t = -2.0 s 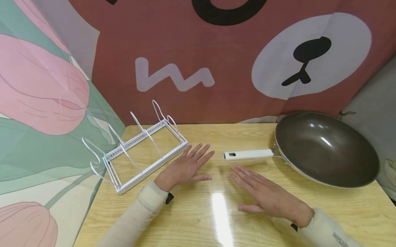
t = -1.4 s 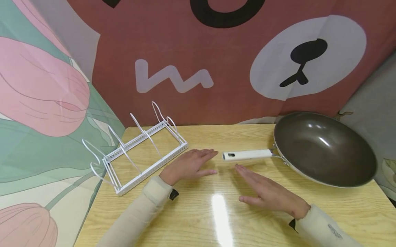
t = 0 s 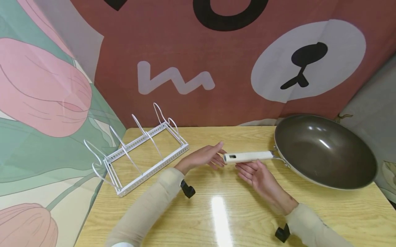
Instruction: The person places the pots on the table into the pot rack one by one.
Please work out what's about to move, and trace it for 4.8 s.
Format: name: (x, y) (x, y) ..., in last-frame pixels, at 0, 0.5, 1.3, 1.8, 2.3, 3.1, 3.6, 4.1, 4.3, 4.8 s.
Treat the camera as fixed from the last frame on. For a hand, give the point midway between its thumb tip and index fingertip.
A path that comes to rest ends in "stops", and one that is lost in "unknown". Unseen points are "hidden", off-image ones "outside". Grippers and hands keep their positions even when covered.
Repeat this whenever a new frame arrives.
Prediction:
left hand: (227, 150) (233, 150) (238, 150) (244, 151) (249, 153) (252, 155) (254, 161) (252, 168) (252, 170) (252, 176)
right hand: (251, 160) (254, 155) (256, 150) (259, 147) (262, 147) (264, 143) (266, 146) (268, 154) (269, 155) (269, 160)

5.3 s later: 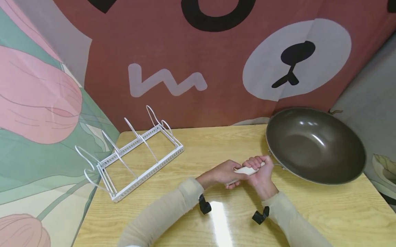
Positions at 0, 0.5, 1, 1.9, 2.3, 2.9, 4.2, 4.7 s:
white wok with dark interior: (313, 146) (313, 144) (318, 138) (322, 122) (320, 113) (316, 96) (266, 74) (239, 73)
left hand: (247, 179) (247, 183) (249, 186) (248, 190) (247, 190) (245, 190) (237, 187) (235, 190)
right hand: (262, 161) (262, 163) (262, 164) (258, 163) (255, 163) (249, 163) (229, 160) (222, 160)

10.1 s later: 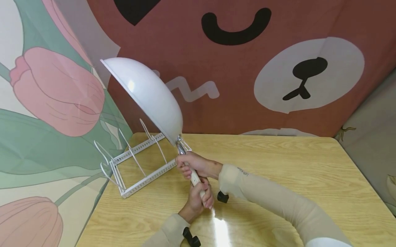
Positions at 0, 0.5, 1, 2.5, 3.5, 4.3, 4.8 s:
white wok with dark interior: (148, 100) (147, 103) (147, 106) (150, 119) (152, 122) (154, 123) (155, 124)
left hand: (208, 189) (207, 189) (207, 189) (202, 198) (200, 201) (197, 204) (196, 204)
right hand: (183, 167) (181, 166) (179, 166) (177, 175) (177, 178) (176, 180) (175, 183)

